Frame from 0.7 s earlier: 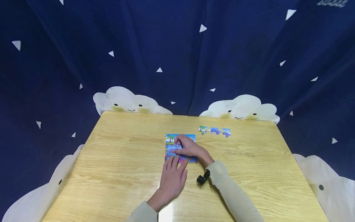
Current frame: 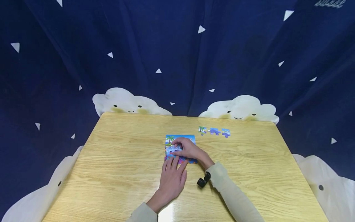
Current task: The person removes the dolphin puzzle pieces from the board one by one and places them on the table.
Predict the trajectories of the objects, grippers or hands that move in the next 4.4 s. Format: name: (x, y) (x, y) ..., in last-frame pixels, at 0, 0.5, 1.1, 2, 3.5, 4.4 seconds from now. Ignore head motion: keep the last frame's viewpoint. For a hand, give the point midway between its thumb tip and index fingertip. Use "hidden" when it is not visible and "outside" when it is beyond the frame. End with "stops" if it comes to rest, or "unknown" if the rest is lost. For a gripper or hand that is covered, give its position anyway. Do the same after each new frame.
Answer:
blue sea puzzle piece with island edge: (171, 148) (172, 149) (172, 149) (173, 149) (204, 142) (204, 141)
right hand: (173, 149) (173, 150) (174, 150) (177, 149) (207, 143) (207, 142)

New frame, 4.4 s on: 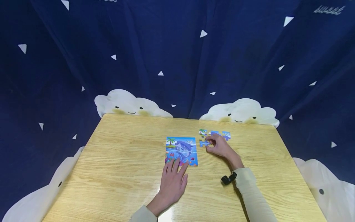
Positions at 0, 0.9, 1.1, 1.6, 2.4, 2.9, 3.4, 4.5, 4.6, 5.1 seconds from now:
right hand: (207, 144) (199, 148) (192, 150) (185, 150) stops

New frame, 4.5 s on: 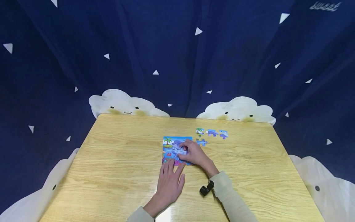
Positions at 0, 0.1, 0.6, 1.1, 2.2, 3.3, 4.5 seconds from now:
dolphin face puzzle piece: (178, 149) (178, 149) (178, 148) (179, 149) (194, 146) (213, 144) (213, 143)
right hand: (180, 152) (180, 152) (182, 152) (182, 152) (198, 147) (217, 145) (203, 148)

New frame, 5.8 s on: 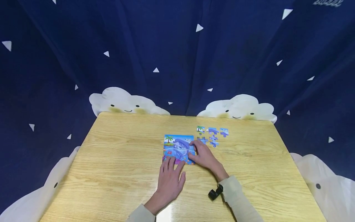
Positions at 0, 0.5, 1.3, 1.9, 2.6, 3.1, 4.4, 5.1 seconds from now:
light blue water puzzle piece: (189, 149) (190, 149) (188, 152) (188, 152) (188, 152) (189, 153) (204, 144) (221, 141)
right hand: (190, 149) (191, 150) (188, 153) (189, 154) (189, 153) (189, 156) (209, 146) (225, 142)

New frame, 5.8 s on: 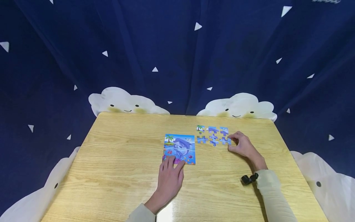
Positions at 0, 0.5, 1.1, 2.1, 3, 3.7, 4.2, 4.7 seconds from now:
left hand: (185, 165) (183, 165) (184, 165) (174, 161) (168, 155) (168, 155) unknown
right hand: (229, 142) (229, 140) (210, 145) (174, 154) (173, 159) stops

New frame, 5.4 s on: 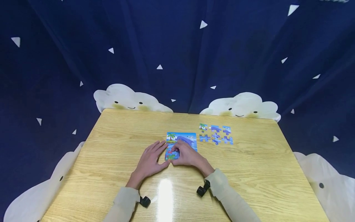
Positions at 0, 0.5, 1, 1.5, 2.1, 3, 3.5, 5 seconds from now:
red fish and coral puzzle piece: (171, 154) (171, 152) (171, 151) (171, 151) (174, 156) (195, 152) (204, 151) (204, 150)
right hand: (173, 157) (173, 154) (173, 152) (174, 153) (176, 159) (199, 153) (207, 152) (207, 150)

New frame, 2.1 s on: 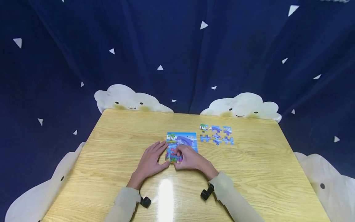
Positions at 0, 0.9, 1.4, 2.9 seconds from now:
red fish and coral puzzle piece: (174, 156) (195, 152) (204, 151) (205, 150)
right hand: (177, 160) (200, 153) (207, 152) (208, 150)

